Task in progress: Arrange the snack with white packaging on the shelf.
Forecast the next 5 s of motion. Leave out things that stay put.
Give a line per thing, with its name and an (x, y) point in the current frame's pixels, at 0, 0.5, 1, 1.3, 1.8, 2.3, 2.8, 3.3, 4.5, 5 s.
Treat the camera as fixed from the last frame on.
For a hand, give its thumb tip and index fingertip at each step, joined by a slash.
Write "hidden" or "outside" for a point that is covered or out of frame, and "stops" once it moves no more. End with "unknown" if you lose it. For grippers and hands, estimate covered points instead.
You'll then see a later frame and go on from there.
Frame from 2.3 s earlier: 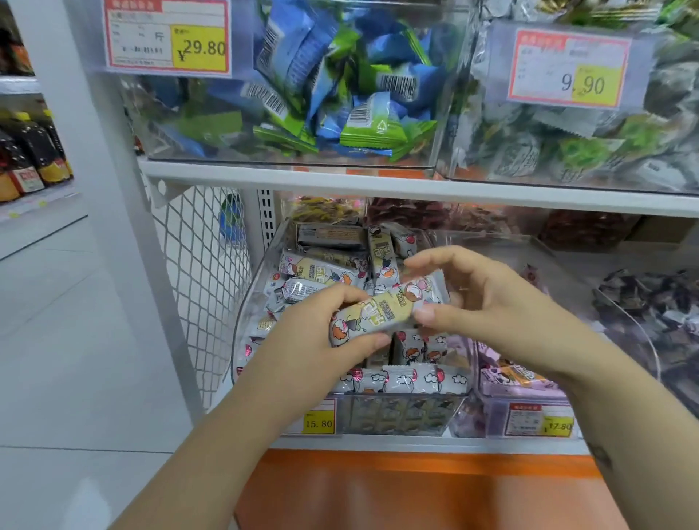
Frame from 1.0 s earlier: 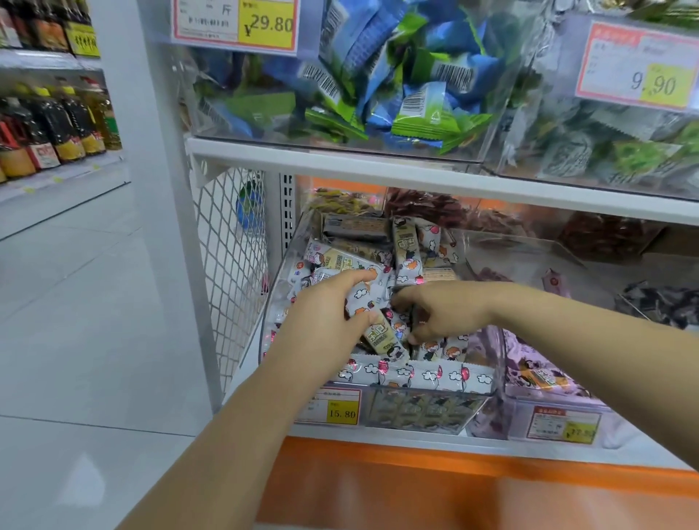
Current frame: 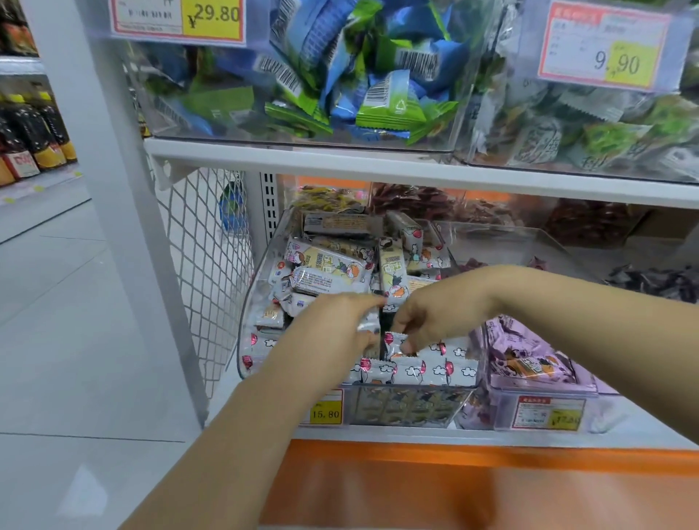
white cartoon snack bar: (369, 326) (379, 346) (374, 345) (374, 345) (374, 345) (374, 345) (374, 345) (374, 345) hidden hidden
white cartoon snack bar: (392, 266) (392, 266) (397, 292) hidden hidden hidden (435, 290) (405, 270) (441, 314) (451, 331)
left hand: (383, 321)/(392, 285) (383, 320)/(379, 329) (373, 322)/(389, 317) (291, 309)/(312, 301) (304, 306)/(325, 299) (324, 310)/(342, 301) (395, 306)/(396, 248) (401, 270)/(392, 239) (434, 305)/(431, 300) (435, 310)/(446, 320)
right hand: (395, 351)/(408, 349) (401, 345)/(418, 348) (401, 345)/(403, 348) (392, 318)/(387, 307) (392, 327)/(398, 328) (398, 312)/(394, 312) (461, 284)/(455, 278) (493, 275)/(488, 269) (477, 290)/(469, 286) (477, 291)/(470, 287)

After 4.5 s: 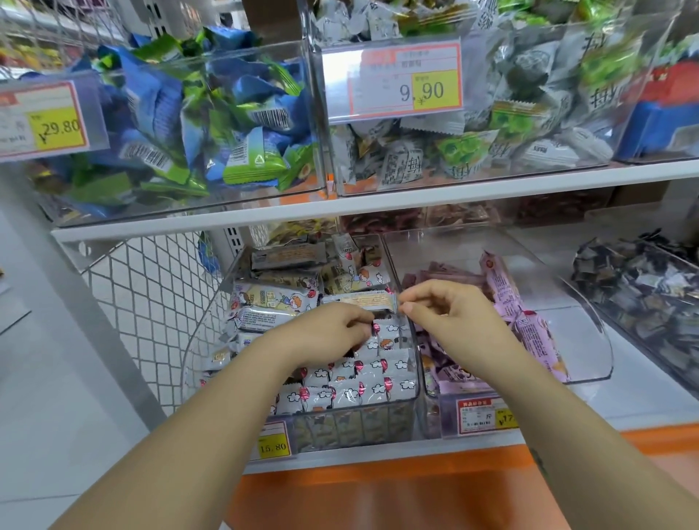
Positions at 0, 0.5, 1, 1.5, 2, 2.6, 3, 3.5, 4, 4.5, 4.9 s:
white cartoon snack bar: (380, 330) (392, 344) (392, 344) hidden hidden hidden hidden hidden hidden hidden hidden
white cartoon snack bar: (268, 349) (268, 349) (268, 349) (268, 349) (268, 349) (256, 352) (238, 334) (331, 325) (386, 252) (356, 261) (348, 280)
left hand: (373, 322)/(377, 316) (377, 325)/(386, 335) (361, 323)/(375, 332) (216, 370)/(238, 360) (212, 371)/(238, 373) (214, 364)/(228, 355) (204, 361)/(225, 352) (217, 360)/(232, 348) (232, 353)/(247, 341) (230, 350)/(248, 336) (209, 348)/(227, 336)
right hand: (402, 303)/(394, 300) (402, 304)/(394, 301) (402, 305)/(392, 301) (314, 346)/(300, 345) (269, 381)/(273, 364) (239, 340)/(227, 299) (225, 344)/(222, 298) (337, 335)/(328, 304) (380, 256)/(402, 242) (344, 282)/(365, 250) (301, 298)/(299, 264)

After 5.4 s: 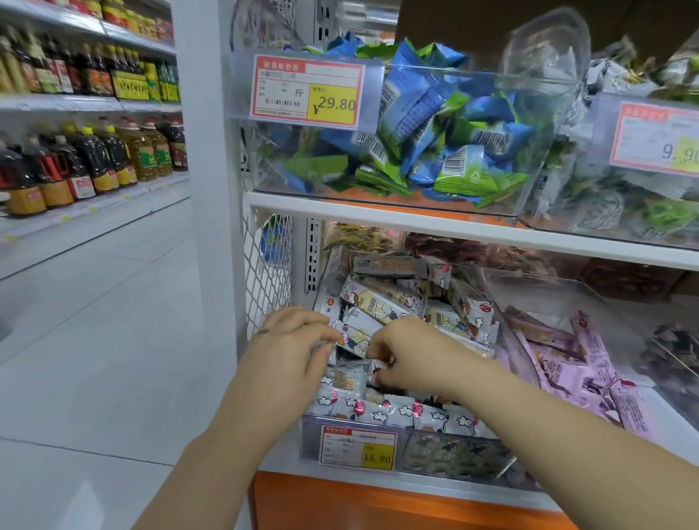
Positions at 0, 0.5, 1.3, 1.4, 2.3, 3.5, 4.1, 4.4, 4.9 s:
white cartoon snack bar: (378, 372) (421, 342) (502, 280) (485, 284) stops
white cartoon snack bar: hidden hidden hidden hidden (351, 376) (351, 376) (351, 376) (354, 375) (359, 360)
white cartoon snack bar: hidden hidden hidden hidden hidden hidden (369, 384) (372, 382) (397, 366)
left hand: (328, 338)/(345, 328) (357, 351)/(364, 317) (359, 348)/(370, 313) (358, 350)/(369, 319) (339, 347)/(351, 327) (333, 346)/(347, 327) (339, 352)/(350, 336) (353, 354)/(361, 352) (348, 315)/(354, 321)
right hand: (375, 369)/(371, 357) (449, 323)/(439, 303) (500, 282)/(514, 272) (487, 285)/(496, 274) (407, 370)/(396, 363) (365, 351)/(369, 393) (376, 377)/(374, 376) (378, 369)/(379, 373) (398, 339)/(409, 346)

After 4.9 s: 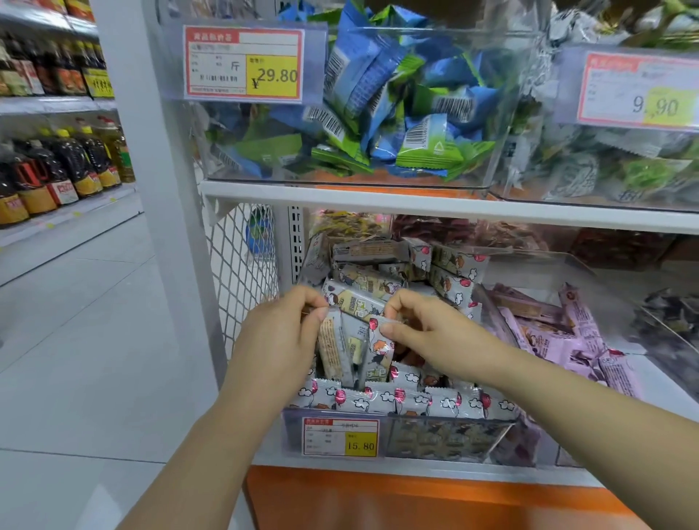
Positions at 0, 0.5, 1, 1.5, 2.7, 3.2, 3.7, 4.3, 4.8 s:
white cartoon snack bar: (334, 348) (344, 361) (336, 336) (326, 336) (338, 336) (348, 352) (338, 352) (316, 346) (337, 350)
white cartoon snack bar: (377, 351) (380, 359) (383, 358) (378, 354) (381, 358) (381, 369) (373, 376) stops
white cartoon snack bar: (356, 299) (356, 299) (356, 299) (356, 299) (356, 299) (356, 299) (356, 299) (358, 287) (456, 343)
left hand: (324, 303)/(330, 308) (339, 323)/(344, 331) (311, 297)/(316, 313) (308, 293)/(314, 309) (348, 331)/(337, 281) (356, 338)/(355, 307) (344, 326)/(345, 291) (323, 328)/(320, 290) (343, 341)/(339, 303)
right hand: (377, 323)/(389, 330) (379, 341)/(390, 349) (379, 344)/(394, 361) (384, 333)/(394, 344) (384, 336)/(405, 357) (375, 355)/(385, 366) (382, 330)/(366, 329) (388, 308)/(377, 282) (485, 374)/(481, 355)

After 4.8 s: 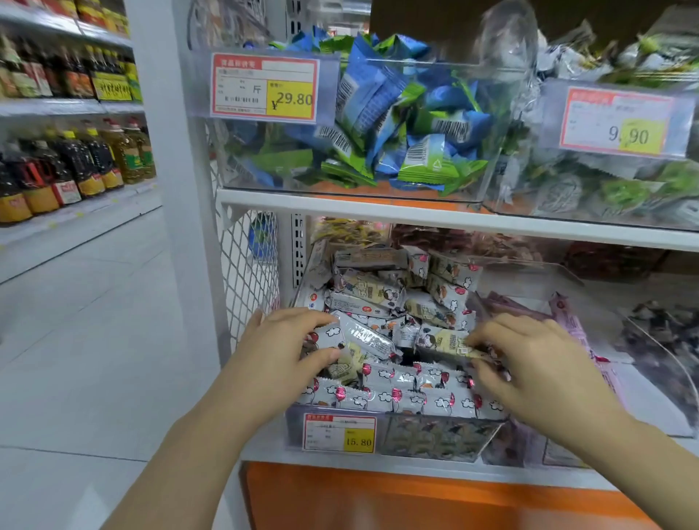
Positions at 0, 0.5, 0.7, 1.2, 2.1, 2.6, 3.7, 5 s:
white cartoon snack bar: (339, 350) (323, 327) (311, 317) (291, 314) (324, 335) (336, 342) outside outside
white cartoon snack bar: (365, 337) (365, 337) (359, 335) (336, 327) (460, 348) hidden hidden outside
left hand: (344, 341)/(341, 306) (324, 314)/(326, 276) (312, 300)/(314, 258) (293, 299)/(291, 274) (332, 322)/(331, 285) (346, 334)/(348, 296) outside/(360, 495) outside
right hand: (478, 376)/(474, 358) (429, 357)/(446, 347) (368, 331)/(365, 323) (335, 346)/(336, 304) (457, 329)/(448, 290) (455, 325)/(450, 302) (425, 523)/(414, 500) outside

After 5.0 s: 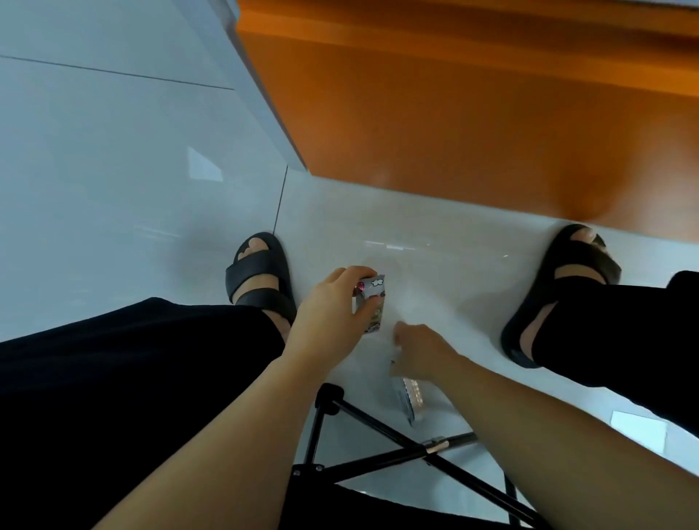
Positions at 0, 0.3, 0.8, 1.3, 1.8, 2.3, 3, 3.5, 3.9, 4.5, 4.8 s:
white cartoon snack bar: (370, 303) (385, 285) hidden hidden hidden hidden hidden hidden hidden hidden hidden
white cartoon snack bar: (407, 396) (423, 320) (691, 133) hidden hidden hidden hidden hidden hidden hidden hidden
left hand: (375, 291)/(373, 267) (397, 273)/(395, 243) unknown
right hand: (390, 367)/(395, 341) (421, 305)/(416, 277) unknown

